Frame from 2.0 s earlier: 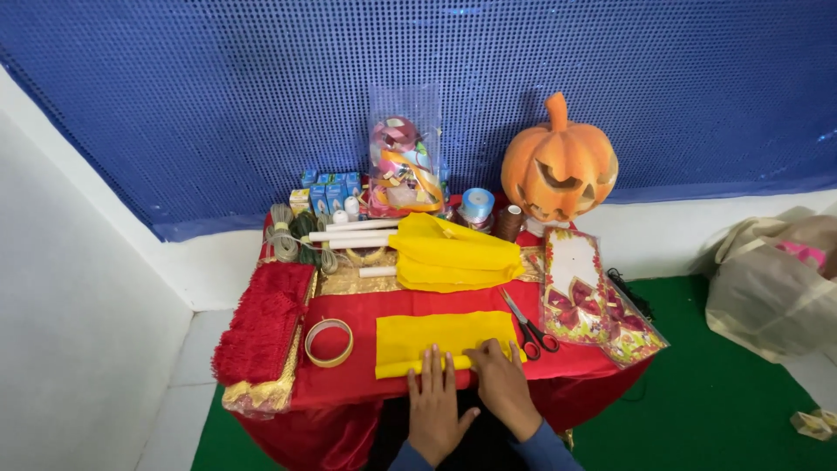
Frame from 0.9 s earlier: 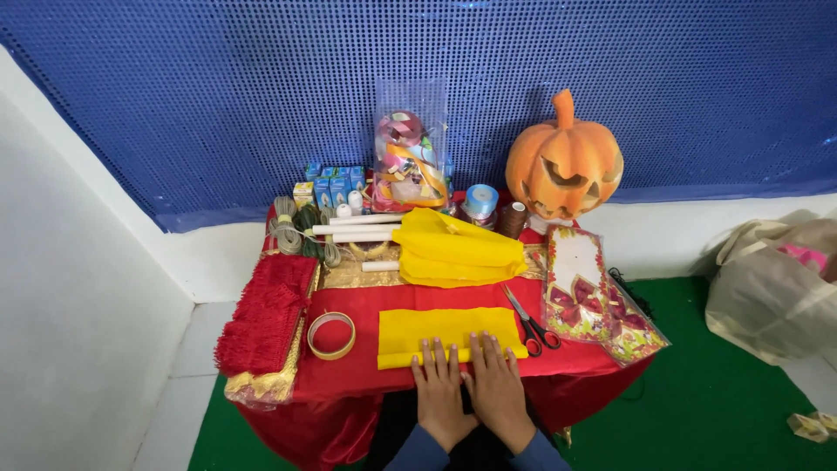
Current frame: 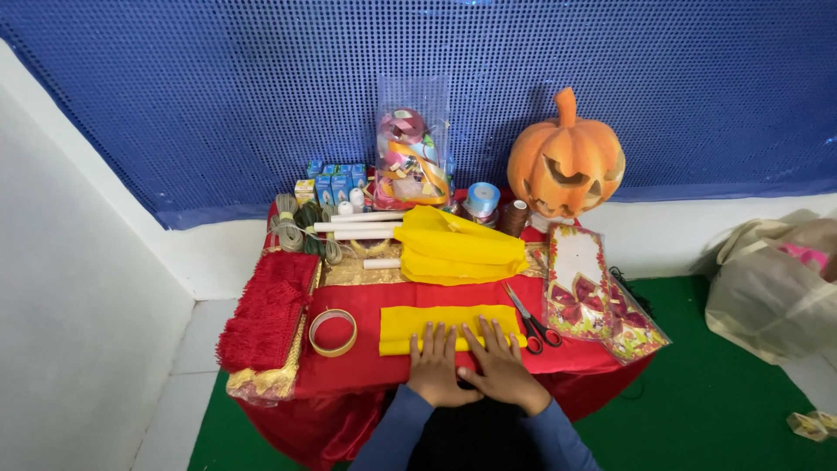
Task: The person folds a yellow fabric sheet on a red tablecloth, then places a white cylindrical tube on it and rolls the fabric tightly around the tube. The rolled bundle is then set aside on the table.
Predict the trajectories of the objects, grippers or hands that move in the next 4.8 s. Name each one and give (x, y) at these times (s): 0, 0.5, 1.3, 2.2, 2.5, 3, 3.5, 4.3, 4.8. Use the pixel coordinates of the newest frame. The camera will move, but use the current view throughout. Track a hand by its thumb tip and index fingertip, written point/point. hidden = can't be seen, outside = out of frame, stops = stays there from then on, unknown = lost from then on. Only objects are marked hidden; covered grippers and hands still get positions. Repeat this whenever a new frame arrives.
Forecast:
left hand: (482, 394)/(453, 329) (481, 386)/(452, 321) (479, 377)/(449, 311) (474, 360)/(450, 299) (475, 355)/(453, 295) (470, 347)/(455, 289) (472, 342)/(451, 295) (462, 319)/(448, 309) (457, 321)/(439, 298)
right hand: (456, 368)/(462, 327) (455, 355)/(461, 319) (455, 343)/(460, 312) (454, 323)/(460, 296) (453, 318)/(461, 290) (452, 312)/(461, 286) (452, 305)/(460, 280) (468, 290)/(468, 274) (465, 291)/(469, 274)

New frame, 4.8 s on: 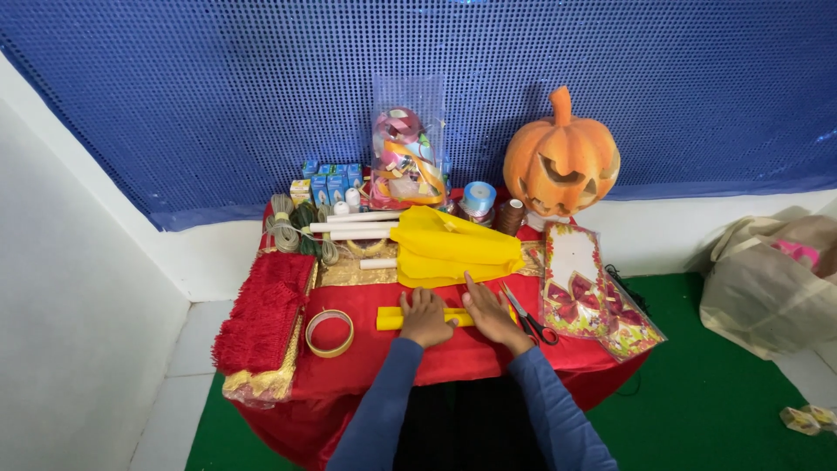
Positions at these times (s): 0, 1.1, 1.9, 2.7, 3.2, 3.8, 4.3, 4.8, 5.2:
left hand: (454, 320)/(436, 298) (454, 321)/(444, 316) (410, 328)/(406, 322) (449, 328)/(449, 318) stops
right hand: (462, 290)/(465, 272) (458, 327)/(456, 312) (457, 327)/(458, 314) (457, 328)/(459, 314) (476, 326)/(477, 318) (483, 322)/(480, 303) (483, 323)/(488, 301) (483, 324)/(484, 310) (477, 321)/(479, 305)

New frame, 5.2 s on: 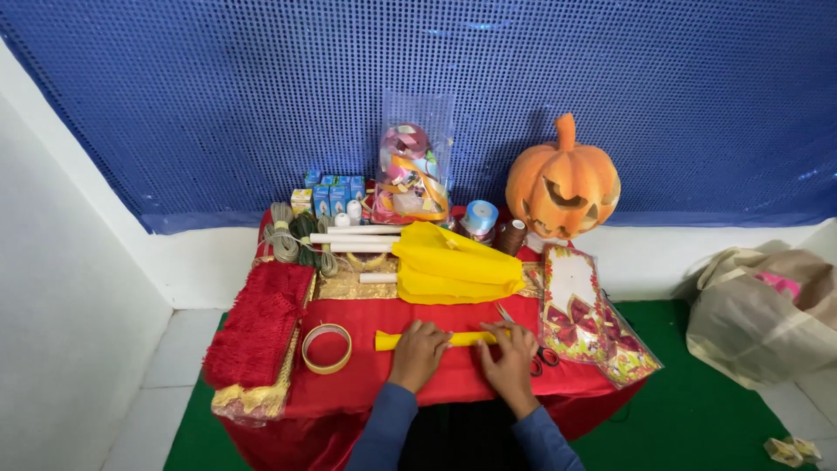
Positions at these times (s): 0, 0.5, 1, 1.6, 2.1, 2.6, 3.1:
roll of masking tape: (327, 348) (325, 347) (395, 296) (458, 307) (449, 308) (454, 311) (455, 310)
left hand: (451, 343)/(451, 333) (445, 336)/(432, 313) (442, 337)/(444, 328) (450, 329)/(435, 319) (451, 330)/(443, 332) stops
right hand: (478, 340)/(480, 325) (329, 332)/(337, 319) (403, 282)/(396, 270) (466, 294)/(463, 285) (468, 298)/(463, 281) (459, 298)/(456, 291) (458, 293)/(458, 292)

